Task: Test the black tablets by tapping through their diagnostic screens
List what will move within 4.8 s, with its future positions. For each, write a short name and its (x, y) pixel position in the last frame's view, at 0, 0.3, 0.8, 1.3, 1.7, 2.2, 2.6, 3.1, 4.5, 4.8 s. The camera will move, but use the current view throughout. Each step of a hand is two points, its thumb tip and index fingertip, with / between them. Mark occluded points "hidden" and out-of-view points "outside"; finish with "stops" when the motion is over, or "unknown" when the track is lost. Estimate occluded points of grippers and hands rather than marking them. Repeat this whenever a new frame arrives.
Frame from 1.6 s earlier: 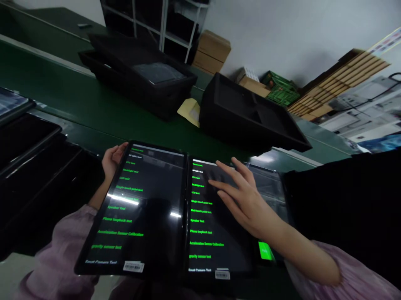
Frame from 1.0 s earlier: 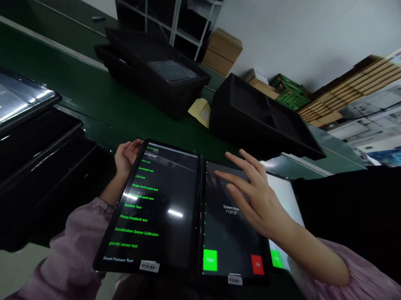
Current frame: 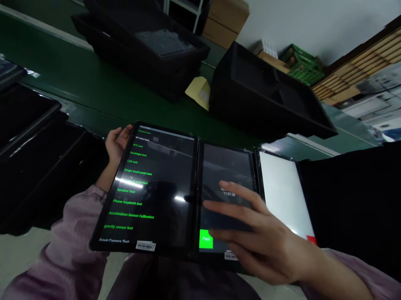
black tablet: (150, 187) (150, 188) (149, 189) (156, 193) stops
right hand: (229, 235)/(212, 234) (243, 190)/(224, 184) (232, 185)/(220, 173) (186, 177)/(174, 162) (191, 163)/(183, 148) (195, 152)/(191, 138) (197, 179)/(188, 181) (196, 154)/(191, 141) (184, 189)/(172, 185) (178, 189)/(170, 177)

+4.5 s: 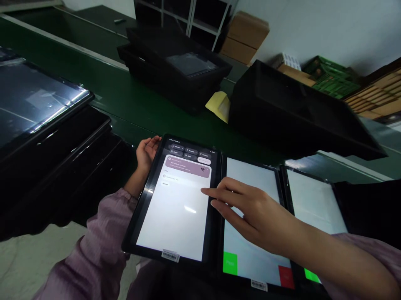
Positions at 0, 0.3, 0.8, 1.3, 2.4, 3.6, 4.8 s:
right hand: (214, 200)/(200, 194) (207, 199)/(196, 186) (206, 219)/(189, 209) (196, 166)/(186, 155) (223, 163)/(210, 155) (201, 189)/(187, 179) (198, 227)/(181, 212)

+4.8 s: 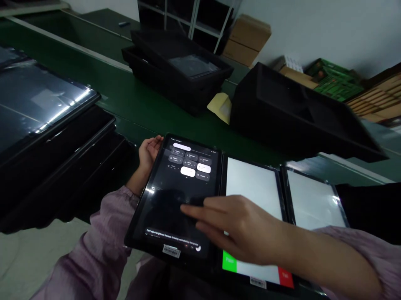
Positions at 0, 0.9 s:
right hand: (199, 223)/(182, 208) (268, 232)/(242, 207)

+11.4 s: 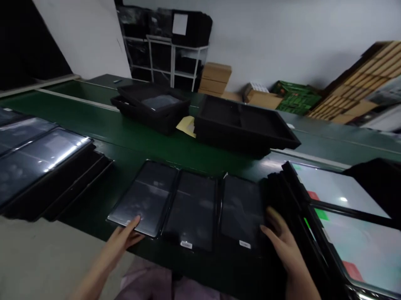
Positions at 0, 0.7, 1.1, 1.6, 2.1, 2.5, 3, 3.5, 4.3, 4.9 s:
black tablet: (144, 198) (164, 185) (164, 185) (164, 185) (164, 185) (164, 185) (154, 194) (152, 193) (170, 188) (169, 188)
black tablet: hidden (247, 207) (247, 206) (247, 209) (252, 214) (251, 225) (250, 224) (250, 223) (265, 207) (265, 205)
left hand: (145, 219)/(142, 222) (218, 199)/(215, 184) (221, 181)/(219, 177) (220, 177)/(218, 167) (167, 235)/(198, 214) (186, 211)/(194, 193) (183, 172)/(181, 165) (144, 173)/(141, 167) (160, 187)/(154, 173) (158, 164)/(162, 162)

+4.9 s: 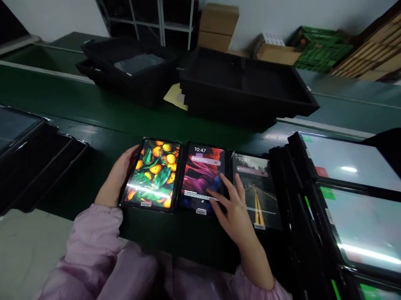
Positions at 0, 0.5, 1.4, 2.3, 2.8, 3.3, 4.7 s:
left hand: (135, 148)/(141, 145) (134, 171)/(135, 161) (144, 195)/(128, 167) (138, 180)/(128, 167) (151, 189)/(125, 167) (138, 182)/(131, 166) (138, 194)/(131, 168)
right hand: (213, 200)/(208, 192) (251, 202)/(249, 194) (218, 209)/(213, 196) (249, 209)/(242, 199) (222, 215)/(213, 208) (192, 211)/(184, 202) (261, 215)/(246, 211)

